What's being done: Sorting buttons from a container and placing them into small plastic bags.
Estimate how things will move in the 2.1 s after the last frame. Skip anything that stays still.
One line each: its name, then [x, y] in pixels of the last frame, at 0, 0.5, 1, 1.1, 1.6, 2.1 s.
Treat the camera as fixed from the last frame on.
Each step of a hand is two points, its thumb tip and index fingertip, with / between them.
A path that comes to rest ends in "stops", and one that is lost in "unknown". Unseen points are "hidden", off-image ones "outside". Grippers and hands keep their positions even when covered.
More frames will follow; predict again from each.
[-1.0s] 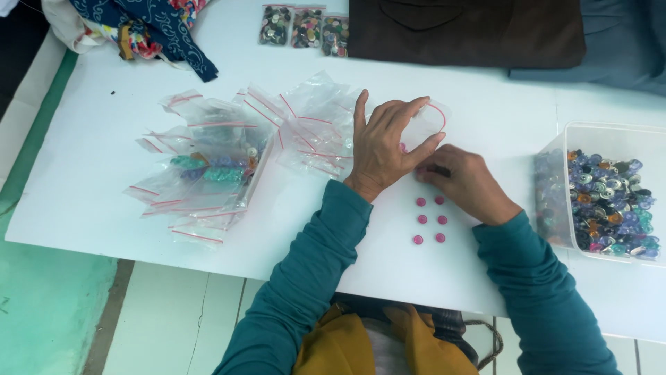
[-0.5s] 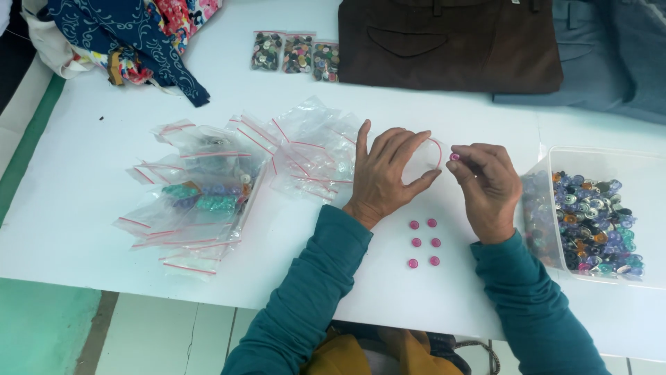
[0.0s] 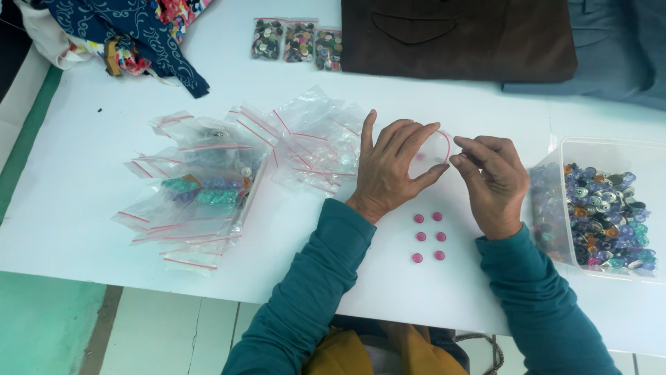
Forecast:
small clear zip bag with red seal: [428, 152] [438, 156] [423, 141] [426, 142] [442, 152] [434, 160]
pink button: [418, 219] [418, 219] [418, 219] [421, 217] [472, 149] hidden
pink button: [437, 217] [437, 217] [442, 218] [444, 213] [459, 189] [475, 161]
left hand: [449, 167]/[438, 123] [459, 174]/[451, 131] [440, 149]/[425, 118] [443, 150]/[429, 118] [459, 168]/[453, 125] [451, 176]/[447, 135]
right hand: [458, 157]/[461, 140] [474, 149]/[478, 134] [437, 227]/[427, 209] [425, 222]/[417, 215] [472, 156]/[474, 143] [476, 167]/[478, 151]

